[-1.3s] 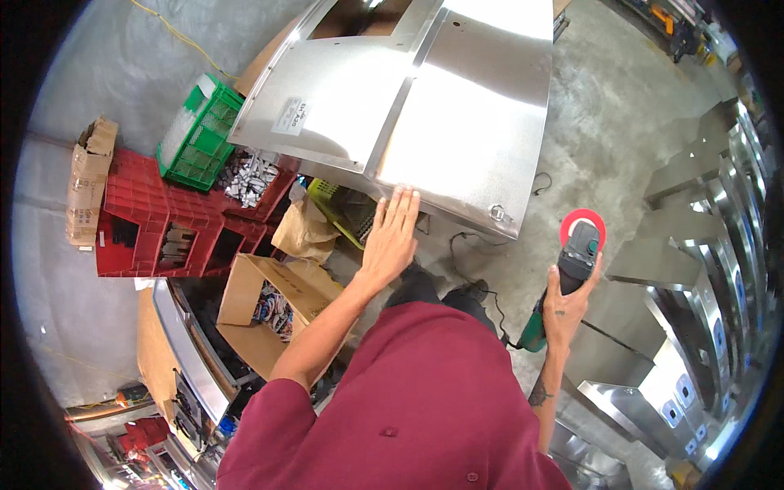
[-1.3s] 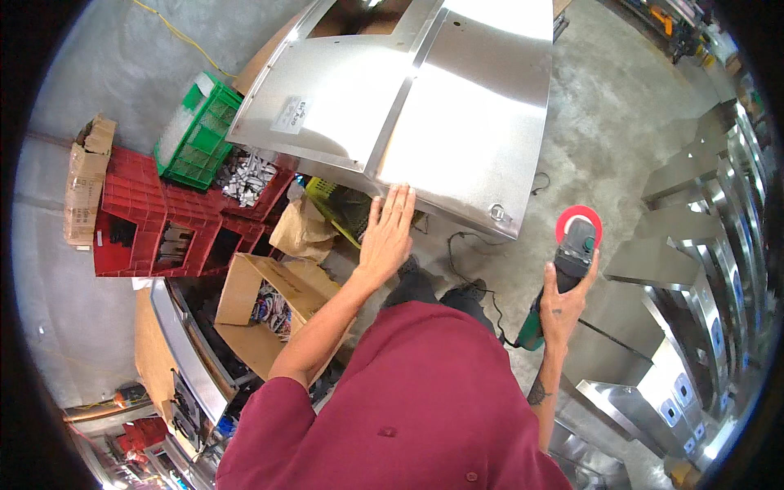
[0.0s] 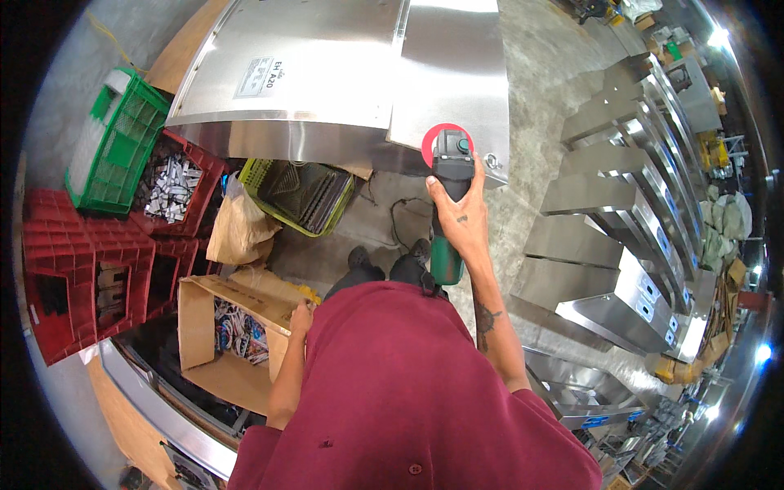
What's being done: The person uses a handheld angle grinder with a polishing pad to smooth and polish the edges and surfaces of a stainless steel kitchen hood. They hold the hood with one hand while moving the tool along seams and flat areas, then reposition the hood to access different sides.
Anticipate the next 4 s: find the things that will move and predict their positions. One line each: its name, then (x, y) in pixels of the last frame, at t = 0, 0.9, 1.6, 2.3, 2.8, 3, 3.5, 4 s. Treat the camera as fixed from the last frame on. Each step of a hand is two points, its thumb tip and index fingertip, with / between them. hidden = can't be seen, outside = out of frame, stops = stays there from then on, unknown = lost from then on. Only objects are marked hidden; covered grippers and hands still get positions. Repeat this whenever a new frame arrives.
green and black angle grinder with red polishing pad: (452, 196) (423, 187) (418, 182) (409, 187) (414, 191) (445, 197) (574, 214) (589, 180)
left hand: (316, 306)/(307, 299) (309, 309)/(301, 304) (310, 309)/(301, 303) (310, 309)/(299, 304) (310, 313)/(299, 308) (306, 299)/(300, 293) (457, 174)/(463, 135) (593, 229)/(559, 200)
right hand: (433, 180)/(477, 154) (402, 173)/(450, 143) (397, 166)/(448, 138) (385, 172)/(436, 142) (393, 173)/(448, 150) (427, 179)/(481, 155) (571, 194)/(594, 188) (592, 175)/(596, 151)

